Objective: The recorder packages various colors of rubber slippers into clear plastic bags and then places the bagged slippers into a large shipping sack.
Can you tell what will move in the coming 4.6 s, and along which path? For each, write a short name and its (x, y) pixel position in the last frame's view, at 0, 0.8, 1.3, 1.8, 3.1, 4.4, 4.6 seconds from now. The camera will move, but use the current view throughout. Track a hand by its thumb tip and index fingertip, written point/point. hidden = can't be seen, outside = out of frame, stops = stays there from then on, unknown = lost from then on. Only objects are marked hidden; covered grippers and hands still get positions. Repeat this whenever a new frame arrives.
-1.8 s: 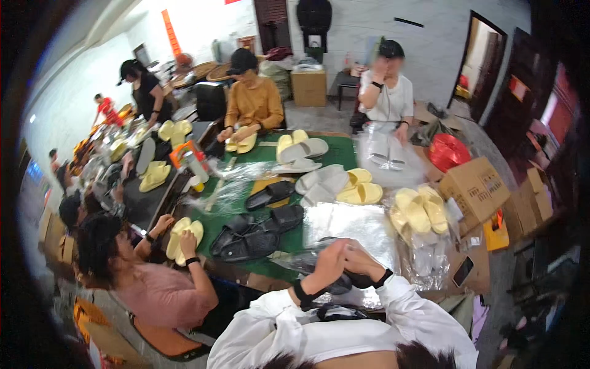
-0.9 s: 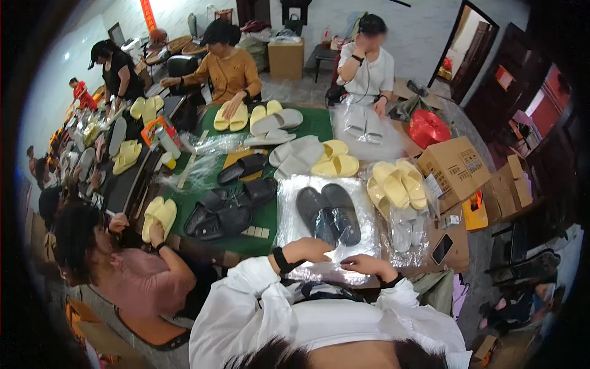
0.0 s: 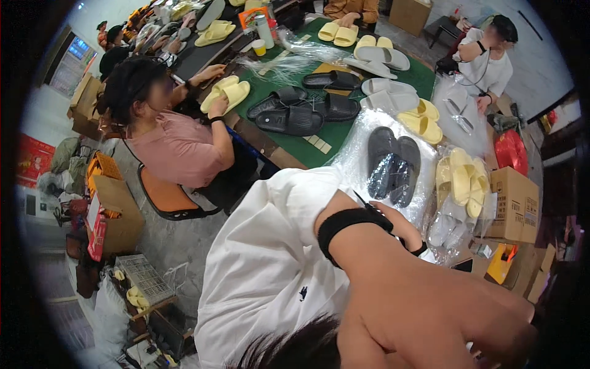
pair of black slippers: (286, 113) (286, 113) (280, 107) (292, 112) (351, 130) (395, 146) (409, 153)
right hand: (371, 216)/(371, 205) (371, 210)/(373, 198) (354, 188)/(357, 178) (347, 185)/(351, 177) (363, 194)/(365, 186) (365, 177)/(370, 172) (374, 179)/(385, 175)

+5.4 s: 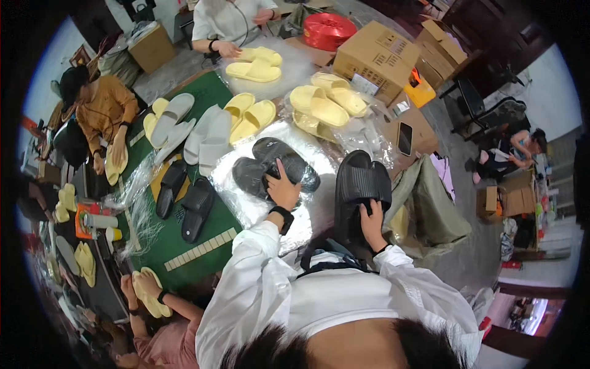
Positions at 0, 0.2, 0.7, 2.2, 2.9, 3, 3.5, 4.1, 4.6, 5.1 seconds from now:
bagged pair of black slippers: (275, 170) (275, 170) (325, 137) (343, 96) stops
pair of black slippers: (362, 192) (368, 191) (384, 178) (366, 161) (341, 183) (342, 188) (328, 216) (347, 229) (342, 227) (353, 226)
left hand: (296, 183)/(277, 159) (287, 186)/(283, 165) (296, 107)/(297, 103) (467, 254)/(474, 242) (304, 199)/(306, 192) (292, 212)/(295, 202) (296, 227)/(289, 211) (295, 219)/(295, 208) (302, 212)/(305, 204) (303, 217)/(302, 208)
right hand: (363, 206)/(369, 200) (367, 205)/(373, 200) (386, 194)/(390, 188) (376, 180)/(379, 173) (346, 199)/(354, 188) (348, 203)/(355, 192) (339, 225)/(340, 211) (367, 224)/(360, 221) (358, 222)/(352, 222) (367, 219)/(361, 221)

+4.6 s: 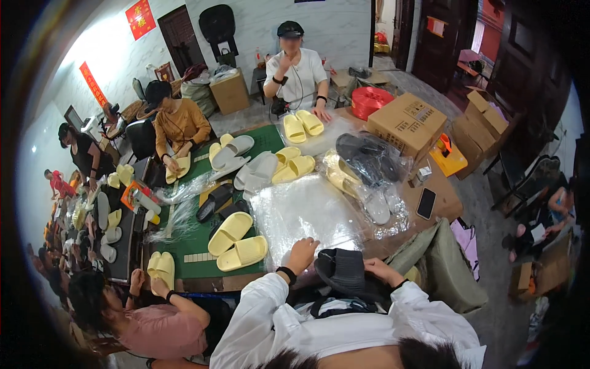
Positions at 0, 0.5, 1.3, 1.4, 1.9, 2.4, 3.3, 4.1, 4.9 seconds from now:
pair of black slippers: (345, 270) (354, 271) (343, 251) (339, 249) (337, 239) (308, 225) (287, 214) (394, 235) (438, 307)
clear plastic bag: (304, 220) (309, 221) (305, 213) (304, 212) (300, 215) (313, 224) (298, 221) (397, 243) (439, 311)
large green woven sack: (441, 268) (441, 268) (441, 268) (441, 268) (441, 268) (441, 268) (441, 268) (441, 268) (432, 281)
left hand: (313, 249)/(317, 243) (315, 258)/(318, 251) (304, 244)/(311, 226) (302, 244)/(309, 226) (300, 248)/(308, 227) (302, 258)/(315, 247) (289, 251)/(289, 230) (373, 274)/(392, 263) (384, 308)/(401, 293)
right hand: (360, 268)/(355, 269) (368, 266)/(363, 268) (350, 251)/(350, 250) (349, 249)/(349, 248) (339, 246)/(341, 245) (316, 244)/(320, 240) (285, 249)/(287, 235) (414, 264)/(427, 256) (445, 332)/(454, 333)

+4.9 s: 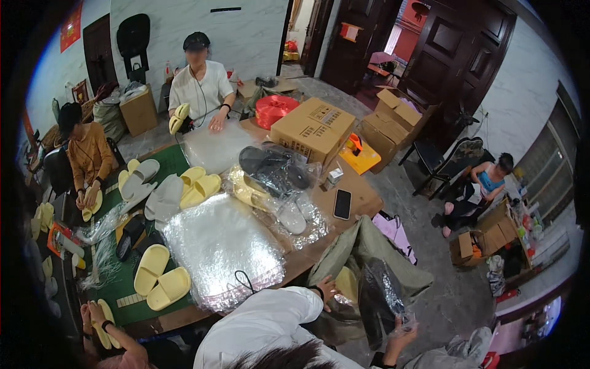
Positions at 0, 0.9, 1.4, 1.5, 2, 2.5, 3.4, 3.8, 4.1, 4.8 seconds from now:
bagged pair of black slippers: (275, 169) (275, 169) (275, 169) (275, 169) (275, 169) (272, 170) (419, 213) (359, 275) (358, 291) hidden
pair of black slippers: (383, 297) (355, 281) (333, 292) (333, 296) (334, 293) hidden hidden hidden hidden hidden
clear plastic bag: (385, 301) (360, 283) (333, 287) (332, 291) (334, 293) hidden hidden hidden hidden hidden
bagged pair of yellow slippers: (251, 187) (251, 187) (251, 187) (251, 187) (251, 187) (245, 183) (345, 272) (353, 309) (353, 309) hidden
large green woven sack: (367, 272) (365, 275) (365, 268) (366, 270) (343, 274) (333, 281) (361, 279) (371, 277) (368, 274) (366, 264)
left hand: (327, 310)/(339, 291) (320, 307)/(317, 307) (316, 310)/(315, 309) (317, 311)/(315, 311) (314, 310)/(312, 310) (313, 307)/(313, 304) (308, 308)/(311, 307) (312, 308)/(319, 311) (311, 310)/(315, 310) (307, 311)/(309, 311)
right hand: (400, 317)/(410, 315) (366, 287)/(373, 284) (332, 289)/(339, 277) (329, 292)/(332, 285) (293, 214)/(297, 194) (277, 205)/(277, 181) (396, 255)/(417, 250) (373, 310)/(375, 294) (370, 303)/(370, 297) (304, 232)/(313, 235)

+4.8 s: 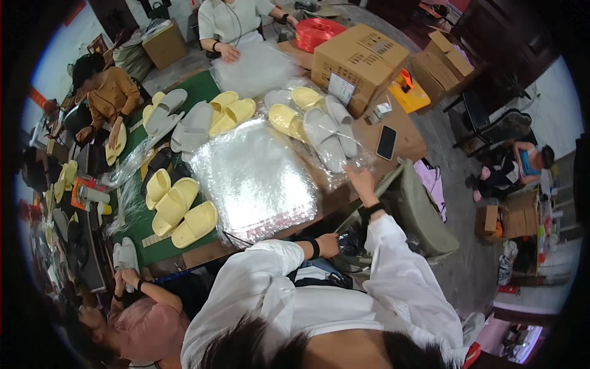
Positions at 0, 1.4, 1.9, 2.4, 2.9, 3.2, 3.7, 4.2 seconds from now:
bagged grey slippers: (330, 134) (303, 121) (308, 123) (295, 127) (298, 105) (345, 121) (406, 233) (378, 225)
bagged pair of yellow slippers: (293, 113) (293, 113) (293, 113) (290, 123) (287, 135) (286, 143) (298, 159) (298, 159)
large green woven sack: (401, 217) (368, 245) (369, 243) (368, 235) (369, 232) (379, 234) (384, 226) (393, 222)
right hand: (345, 169)/(352, 173) (329, 112)/(348, 114) (331, 113)/(336, 120) (322, 116)/(323, 120) (318, 90)/(321, 79) (387, 120)/(394, 98) (411, 222)/(418, 211) (353, 247)/(355, 244)

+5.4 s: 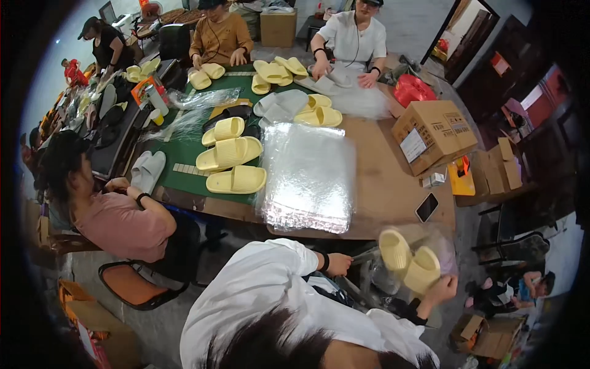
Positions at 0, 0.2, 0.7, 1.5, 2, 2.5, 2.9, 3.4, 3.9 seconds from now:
bagged pair of yellow slippers: (410, 260) (401, 274) (381, 273) hidden hidden hidden (380, 273) (380, 273) hidden
pair of yellow slippers: (224, 143) (224, 143) (224, 143) (224, 143) (224, 143) (224, 143) (242, 147) (247, 139) (294, 166)
large green woven sack: (392, 275) (396, 278) (400, 277) (381, 253) stops
left hand: (338, 274)/(338, 272) (339, 274)/(341, 274) (345, 279)/(345, 275) (66, 222)/(63, 230) (114, 193)/(92, 159) (237, 116)/(243, 96) (239, 145)/(235, 142) (235, 147)/(243, 134) (306, 147)/(314, 148)
right hand: (446, 274)/(445, 271) (425, 284)/(424, 282) (384, 288)/(394, 287) (363, 214)/(369, 216) (324, 190)/(329, 190) (332, 218)/(336, 220) (320, 224)/(323, 226) (313, 214)/(317, 212) (418, 138)/(445, 101)

